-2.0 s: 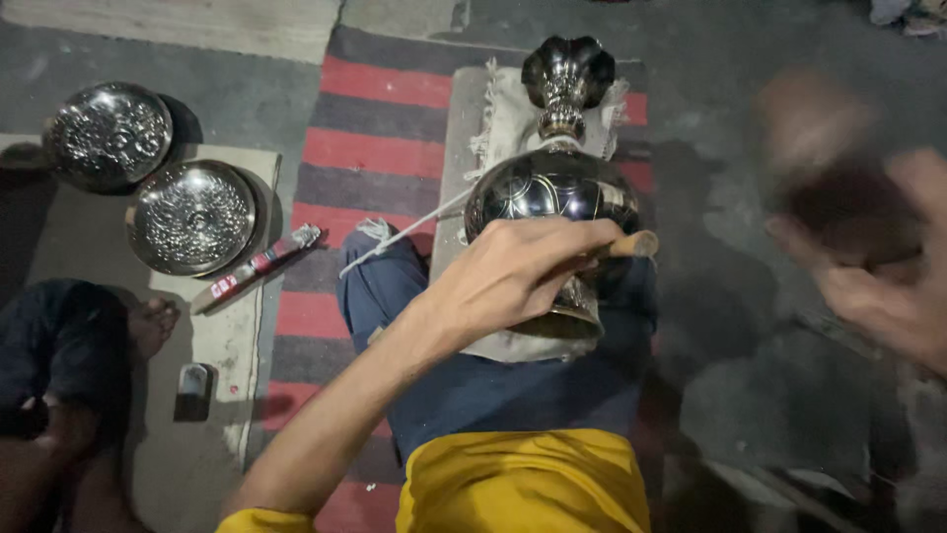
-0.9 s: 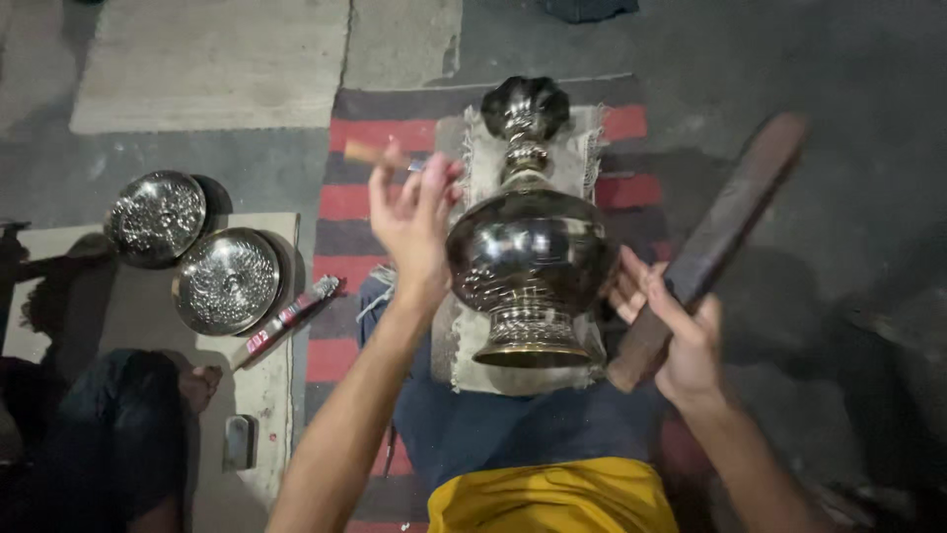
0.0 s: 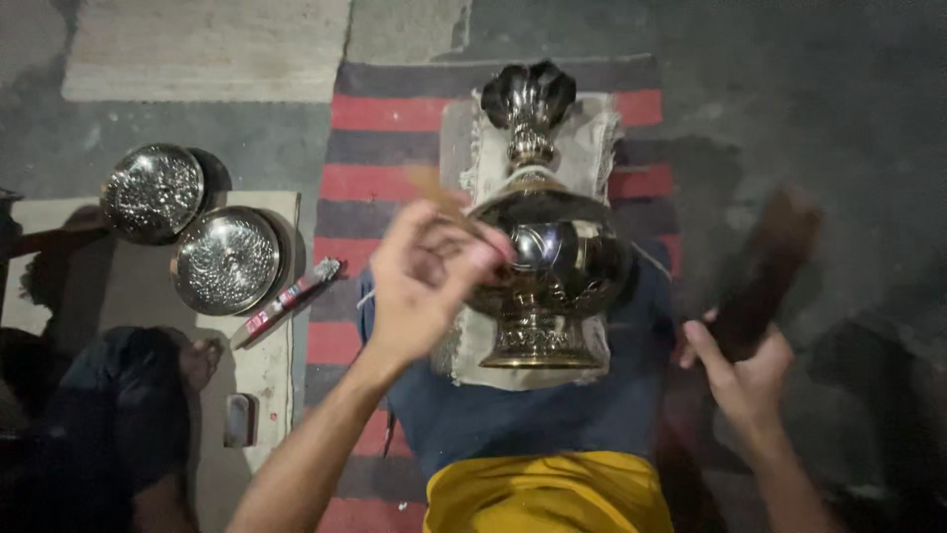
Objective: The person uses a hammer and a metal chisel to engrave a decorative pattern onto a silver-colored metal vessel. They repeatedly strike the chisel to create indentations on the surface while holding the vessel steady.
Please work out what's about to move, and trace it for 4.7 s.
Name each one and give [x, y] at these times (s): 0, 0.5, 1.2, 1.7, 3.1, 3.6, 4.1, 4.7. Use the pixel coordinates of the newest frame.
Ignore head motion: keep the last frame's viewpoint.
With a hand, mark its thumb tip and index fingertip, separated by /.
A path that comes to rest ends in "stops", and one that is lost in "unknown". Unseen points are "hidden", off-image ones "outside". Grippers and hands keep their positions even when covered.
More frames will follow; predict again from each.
wooden-handled chisel: [456, 210] [586, 234] [629, 242] [633, 267] [635, 263] [647, 291] [653, 341] [611, 275]
dark wooden hammer stick: [761, 278] [857, 277] [856, 208] [745, 246] [865, 152] [756, 286] [830, 395] [782, 263]
left hand: [482, 253]/[469, 209] [565, 280]/[591, 222] [582, 267]/[634, 226] [580, 267]/[646, 252] [590, 282]/[640, 248] [579, 275]/[650, 270] [593, 307]/[672, 337] [569, 284]/[610, 261]
right hand: [692, 324]/[702, 321] [752, 314]/[764, 306] [778, 259]/[809, 242] [765, 269]/[787, 270] [783, 271]/[806, 258] [750, 313]/[785, 306] [719, 335]/[749, 341] [793, 274]/[819, 256]

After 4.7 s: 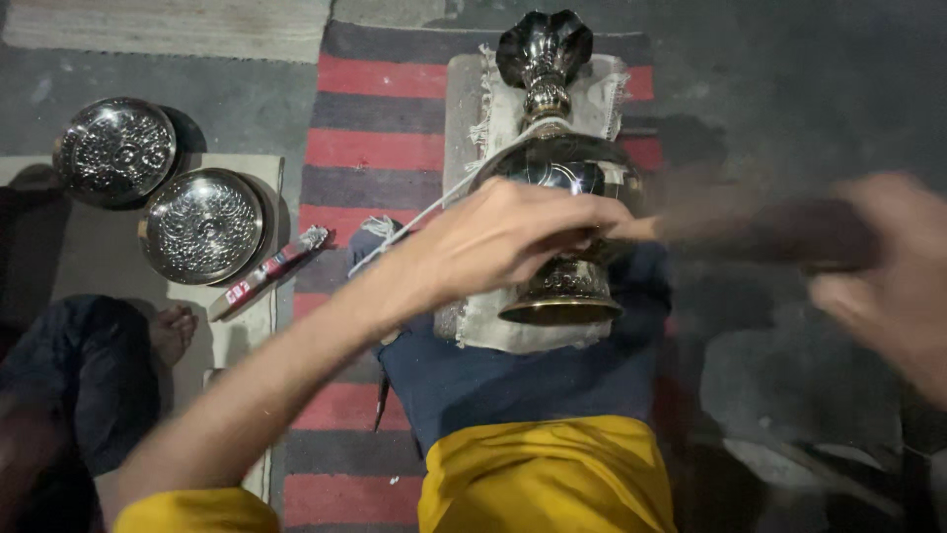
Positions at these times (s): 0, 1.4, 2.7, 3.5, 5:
wooden-handled chisel: [624, 231] [662, 265] [649, 283] [531, 241] [525, 264]
dark wooden hammer stick: [769, 234] [875, 288] [736, 306] [659, 119] [639, 175]
left hand: [580, 243]/[626, 216] [592, 244]/[665, 242] [601, 264]/[637, 266] [539, 249]/[540, 230] [562, 245]/[556, 224]
right hand: [779, 245]/[804, 226] [765, 278]/[796, 281] [726, 293]/[744, 303] [799, 204]/[773, 116] [782, 206]/[753, 125]

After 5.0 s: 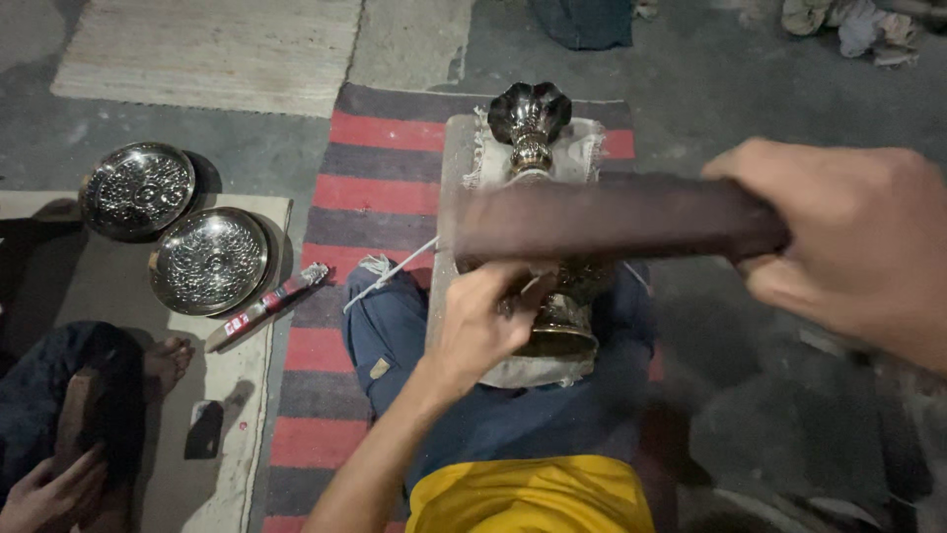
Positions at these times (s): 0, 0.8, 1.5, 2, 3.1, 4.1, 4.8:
engraved metal vase: [542, 249] [542, 249] [542, 249] [535, 232] stops
wooden-handled chisel: [512, 301] [566, 265] [461, 209] [402, 178] [603, 206] [660, 287] [647, 267]
dark wooden hammer stick: [614, 221] [668, 206] [667, 277] [676, 250] [781, 301] [771, 335] [864, 273]
left hand: [547, 283]/[541, 263] [549, 291]/[561, 255] [542, 302]/[564, 281] [443, 181]/[400, 161] [582, 265]/[610, 195] [603, 300]/[663, 285] [593, 287]/[643, 264]
right hand: [744, 251]/[711, 179] [773, 255]/[756, 193] [757, 296]/[755, 250] [623, 290]/[628, 278] [713, 365]/[711, 336] [727, 333]/[752, 325] [754, 317]/[778, 318]

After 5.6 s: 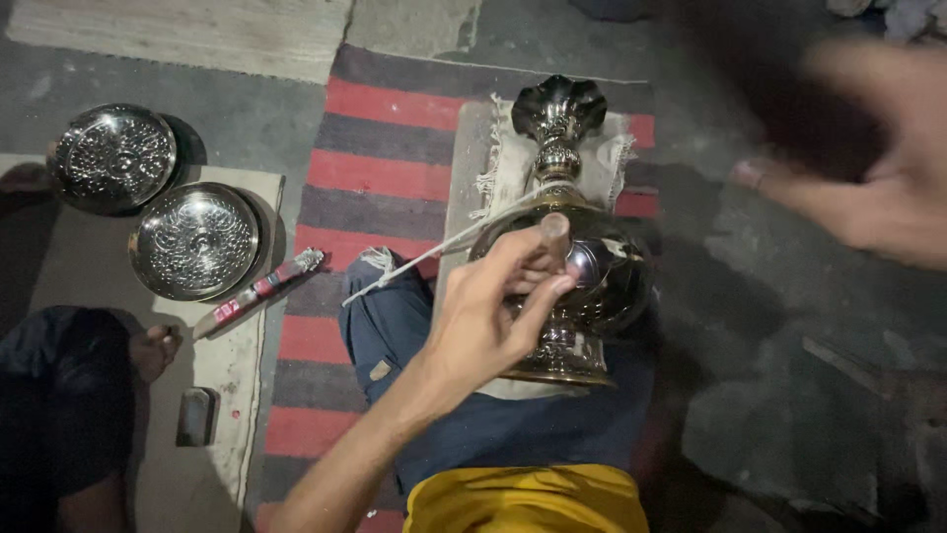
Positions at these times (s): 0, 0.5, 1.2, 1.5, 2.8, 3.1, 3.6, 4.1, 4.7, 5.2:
wooden-handled chisel: [556, 240] [569, 237] [688, 298] [694, 346] [635, 250] [615, 255] [615, 261] [554, 212] [569, 242] [618, 247]
dark wooden hammer stick: [784, 81] [865, 87] [893, 320] [809, 385] [874, 209] [768, 197] [887, 149] [808, 134] [718, 76] [701, 146]
left hand: [569, 287]/[557, 237] [578, 273]/[580, 209] [619, 301]/[696, 282] [611, 304]/[698, 337] [594, 282]/[614, 242] [582, 283]/[594, 256] [577, 286]/[603, 245] [564, 260]/[565, 199] [582, 282]/[566, 221] [590, 291]/[603, 234]
right hand: [752, 186]/[763, 101] [772, 173]/[788, 151] [801, 333]/[818, 326] [761, 367]/[811, 373] [801, 240]/[820, 212] [791, 230]/[815, 201] [795, 250]/[806, 183] [785, 236]/[812, 228] [768, 175]/[769, 122] [780, 203]/[772, 145]

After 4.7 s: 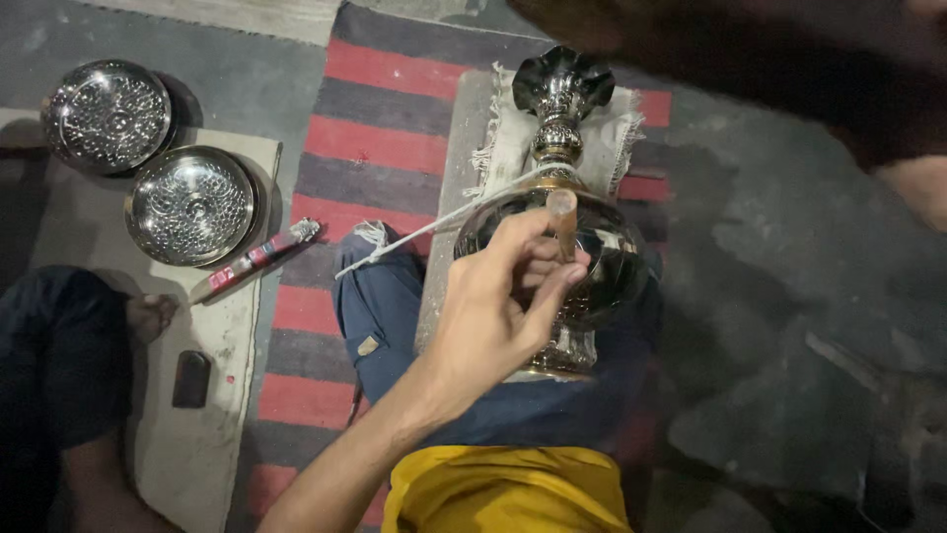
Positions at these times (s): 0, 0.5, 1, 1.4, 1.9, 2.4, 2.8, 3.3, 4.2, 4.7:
wooden-handled chisel: [564, 227] [615, 234] [631, 241] [678, 288] [689, 347] [666, 236] [628, 230] [587, 229] [630, 259] [675, 315]
dark wooden hammer stick: [740, 52] [714, 129] [862, 160] [876, 296] [777, 381] [836, 273] [885, 121] [700, 109] [733, 222] [811, 329]
left hand: [575, 269]/[562, 204] [583, 279]/[599, 220] [598, 275]/[622, 228] [605, 295]/[676, 270] [618, 317]/[688, 330] [619, 284]/[680, 223] [592, 274]/[620, 218] [579, 275]/[580, 227] [600, 280]/[633, 237] [606, 301]/[667, 296]
right hand: [784, 163]/[791, 105] [793, 195]/[791, 131] [793, 244]/[826, 213] [779, 311]/[811, 308] [731, 347]/[753, 357] [716, 304]/[732, 300] [783, 219]/[802, 223] [801, 207]/[785, 141] [797, 273]/[829, 246] [778, 319]/[804, 323]

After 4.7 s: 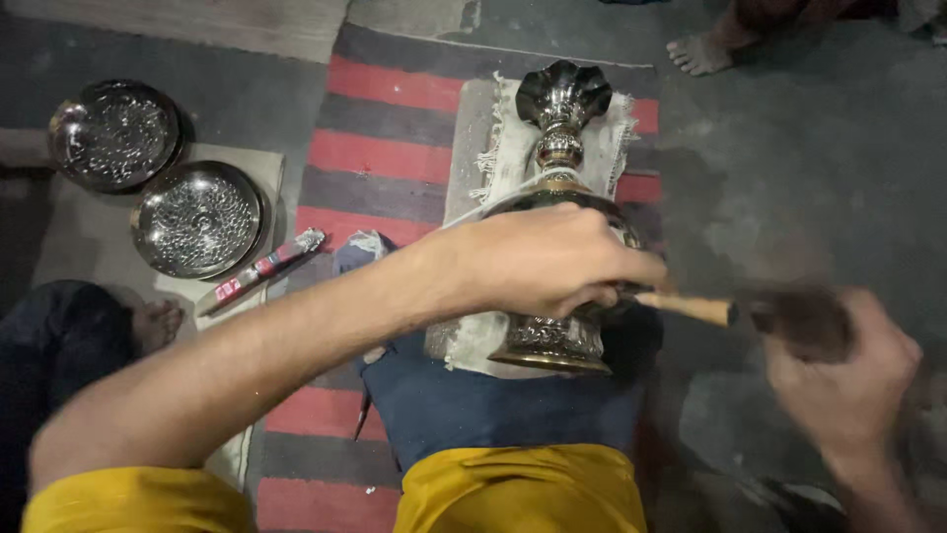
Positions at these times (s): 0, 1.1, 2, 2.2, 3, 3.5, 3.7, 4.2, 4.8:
wooden-handled chisel: [678, 305] [625, 228] [585, 245] [602, 267] [671, 354] [664, 370] [695, 263] [631, 247] [568, 255]
dark wooden hammer stick: [806, 318] [900, 291] [674, 177] [682, 220] [845, 407] [738, 377] [845, 316] [931, 163] [686, 199]
left hand: [611, 294]/[669, 287] [598, 272]/[628, 219] [586, 275]/[584, 240] [591, 274]/[607, 247] [606, 318]/[661, 332] [634, 334]/[655, 327] [623, 279]/[698, 240] [594, 277]/[624, 227] [575, 276]/[575, 241]
right hand: [775, 310]/[799, 313] [859, 270]/[844, 250] [797, 210]/[786, 162] [789, 239]/[797, 200] [755, 348]/[804, 350] [709, 351]/[727, 344] [723, 315]/[744, 316] [831, 238]/[849, 218] [843, 229]/[834, 180]

